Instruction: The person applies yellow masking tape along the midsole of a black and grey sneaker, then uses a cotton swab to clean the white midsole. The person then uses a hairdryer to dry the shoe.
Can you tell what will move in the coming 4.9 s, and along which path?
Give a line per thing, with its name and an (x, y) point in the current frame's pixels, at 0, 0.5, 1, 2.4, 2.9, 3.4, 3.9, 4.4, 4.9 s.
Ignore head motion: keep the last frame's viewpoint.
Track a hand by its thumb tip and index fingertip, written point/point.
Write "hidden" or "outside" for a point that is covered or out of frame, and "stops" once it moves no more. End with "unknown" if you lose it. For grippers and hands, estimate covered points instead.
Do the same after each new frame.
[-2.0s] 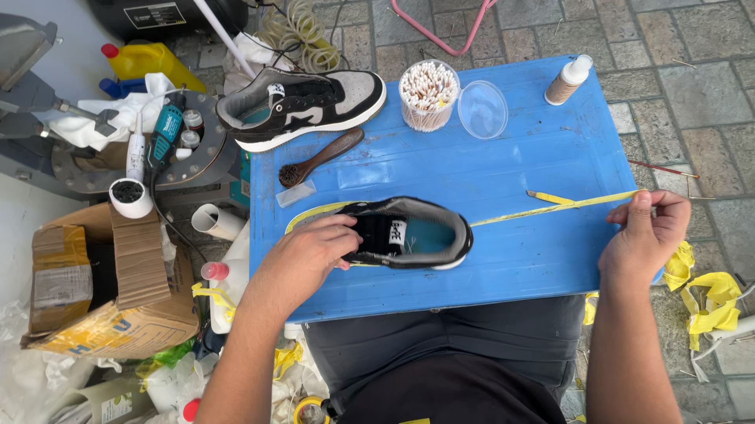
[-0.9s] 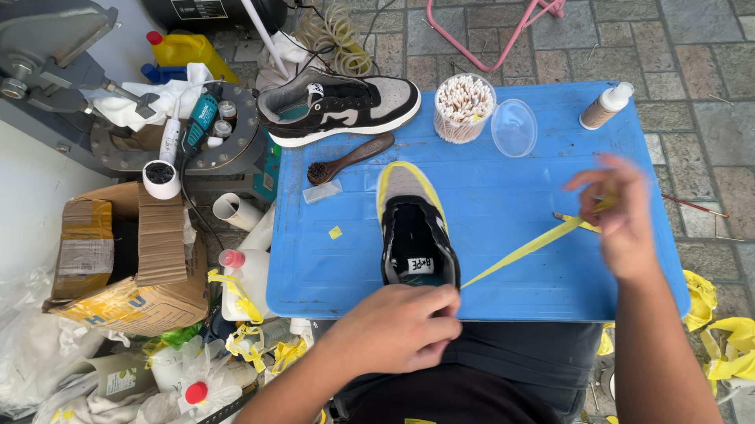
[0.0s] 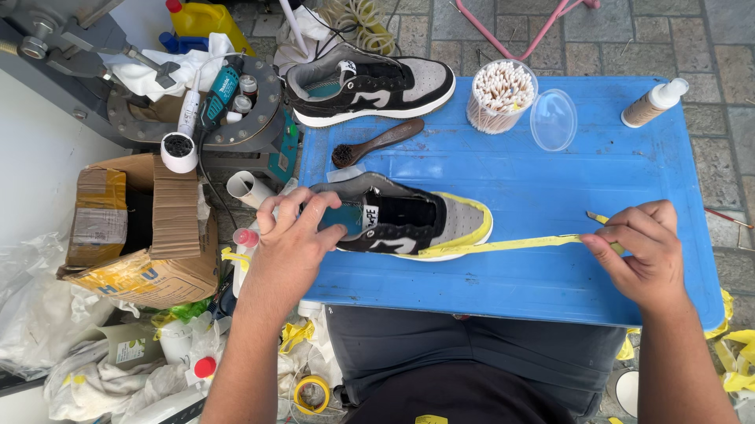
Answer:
black and grey sneaker with yellow tape: (395, 220) (381, 224) (380, 219) (396, 224) (412, 206) (433, 196) (440, 219) (444, 205) (440, 203)
strip of yellow masking tape: (519, 244) (600, 252) (589, 272) (576, 178) hidden hidden hidden hidden hidden
left hand: (326, 245)/(338, 236) (302, 225)/(321, 211) (478, 294)/(481, 260) (427, 252)/(410, 217) (402, 221)/(389, 202) (410, 197)/(416, 186) (430, 233)/(433, 204) (437, 224)/(420, 183) (440, 216)/(424, 184)
right hand: (583, 239)/(595, 240) (736, 248)/(720, 252) (663, 190)/(648, 203) (601, 162)/(595, 168) unknown

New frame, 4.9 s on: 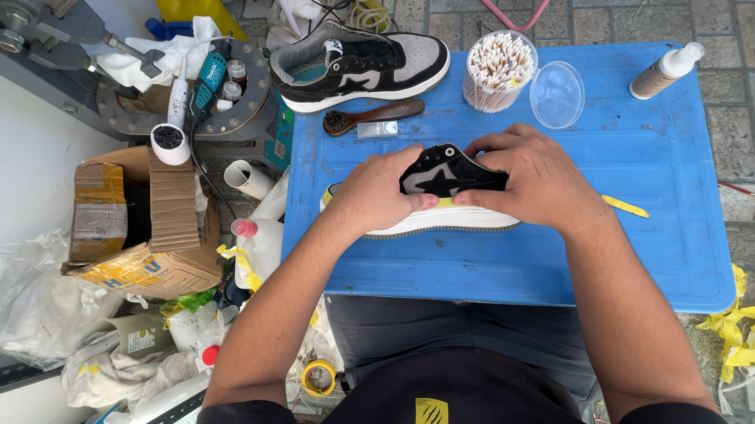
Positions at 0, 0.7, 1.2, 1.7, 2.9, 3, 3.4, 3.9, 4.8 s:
small yellow-handled blade: (623, 206) (623, 206) (623, 206) (623, 206) (458, 209) (453, 207) (457, 201) (462, 200) (470, 200)
left hand: (439, 206)/(422, 173) (441, 204)/(429, 168) (441, 204)/(424, 167) (445, 212)/(440, 144) (445, 202)/(422, 158) (446, 202)/(421, 158) (445, 201)/(423, 156) stops
right hand: (458, 206)/(470, 177) (457, 203)/(472, 181) (457, 204)/(473, 180) (477, 192)/(483, 152) (464, 218)/(452, 207) (455, 217)/(446, 204) (454, 214)/(446, 201) (456, 215)/(447, 201) (462, 217)/(453, 203)

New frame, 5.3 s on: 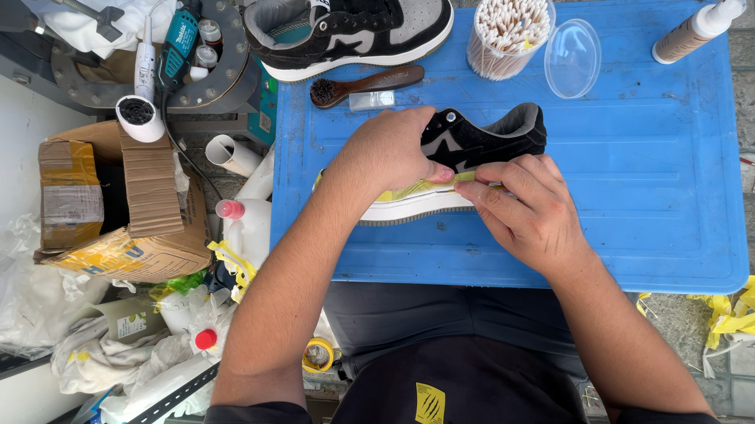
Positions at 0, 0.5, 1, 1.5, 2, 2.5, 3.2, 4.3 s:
black and grey sneaker with yellow tape: (439, 167) (439, 167) (436, 167) (436, 167) (436, 166) (436, 165) (448, 174) (457, 170)
small yellow-handled blade: (484, 185) (484, 185) (486, 185) (490, 185) (496, 184) (506, 182) (579, 126) (592, 123)
left hand: (453, 187)/(432, 131) (453, 187)/(430, 135) (452, 188)/(430, 136) (451, 187)/(429, 137) (450, 187)/(429, 136) (451, 185)/(431, 136) (453, 189)/(441, 140) (393, 193)/(390, 157)
right hand: (470, 201)/(463, 189) (471, 201)/(464, 188) (476, 202)/(465, 189) (480, 203)/(469, 187) (485, 201)/(475, 186) (493, 194)/(487, 184) (522, 166)/(563, 134) (534, 157)/(577, 137)

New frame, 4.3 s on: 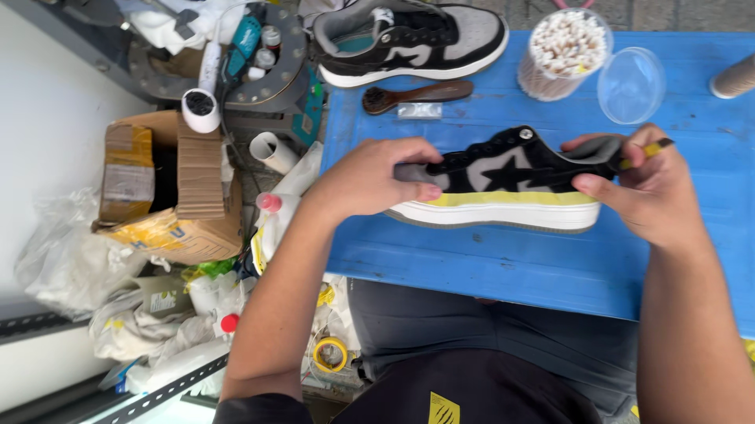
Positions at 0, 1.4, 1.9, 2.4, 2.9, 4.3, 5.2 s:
black and grey sneaker with yellow tape: (501, 183) (584, 209) (580, 208) (579, 208) (578, 207) (535, 203) (535, 200)
small yellow-handled blade: (649, 151) (552, 274) (541, 267) (543, 267) (538, 271) (670, 266) (651, 252)
left hand: (436, 197)/(437, 162) (500, 271)/(502, 222) (500, 259)/(503, 226) (486, 274)/(505, 231) (485, 279)/(501, 231) (616, 287)/(600, 257) (606, 279)/(596, 264)
right hand: (581, 179)/(630, 164) (519, 272)/(557, 268) (514, 259)/(545, 258) (513, 262)/(546, 259) (510, 265)/(537, 257) (619, 282)/(682, 278) (622, 284)/(623, 267)

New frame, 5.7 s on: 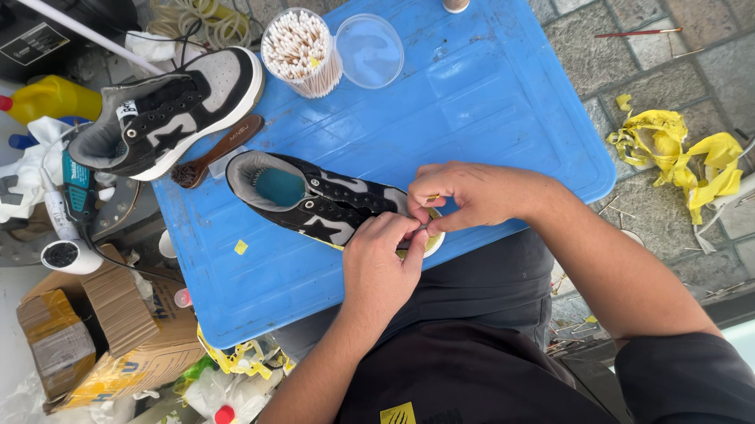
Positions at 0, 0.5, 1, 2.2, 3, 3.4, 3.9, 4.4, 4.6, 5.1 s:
small yellow-handled blade: (432, 198) (433, 196) (430, 197) (459, 248) (452, 248) (453, 247) (454, 243) (457, 240) (456, 244) (455, 246)
right hand: (432, 239)/(427, 223) (431, 236)/(427, 222) (425, 229)/(423, 219) (467, 255)/(462, 249) (461, 254)/(455, 246) (460, 253)/(455, 243) (460, 249)/(455, 239) (463, 243)/(459, 234) (464, 249)/(459, 239) (460, 251)/(456, 243)

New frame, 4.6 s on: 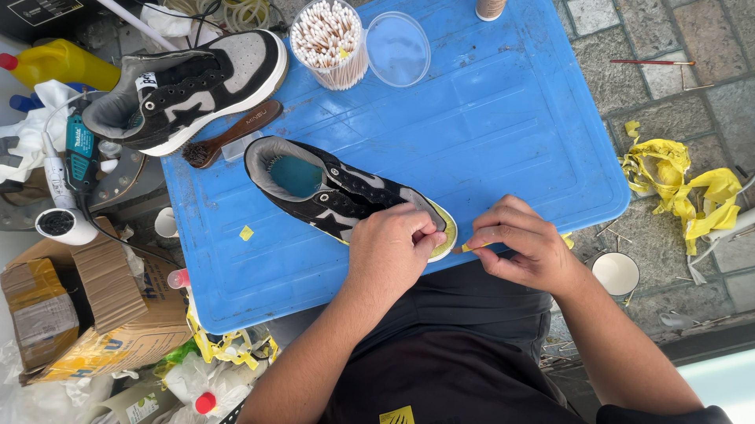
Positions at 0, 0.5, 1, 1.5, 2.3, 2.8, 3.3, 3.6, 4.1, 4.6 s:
black and grey sneaker with yellow tape: (348, 200) (348, 200) (348, 201) (348, 201) (357, 204) (361, 192) (364, 194) (363, 195) (354, 206) (360, 204)
small yellow-handled blade: (470, 246) (468, 248) (468, 246) (470, 243) (513, 191) hidden hidden hidden hidden hidden
left hand: (443, 235)/(425, 243) (443, 235)/(425, 243) (444, 236)/(425, 244) (444, 236)/(425, 244) (422, 237)/(412, 187) (443, 214)/(416, 162) (443, 207)/(424, 158) (443, 210)/(425, 159) (395, 246)/(363, 207) (398, 222)/(378, 196)
right hand: (477, 252)/(474, 242) (472, 254)/(470, 245) (473, 253)/(470, 242) (475, 249)/(472, 240) (506, 198)/(499, 195) (459, 219)/(477, 167) (444, 200)/(459, 164) (450, 201)/(450, 165) (417, 245)/(434, 190) (419, 227)/(438, 185)

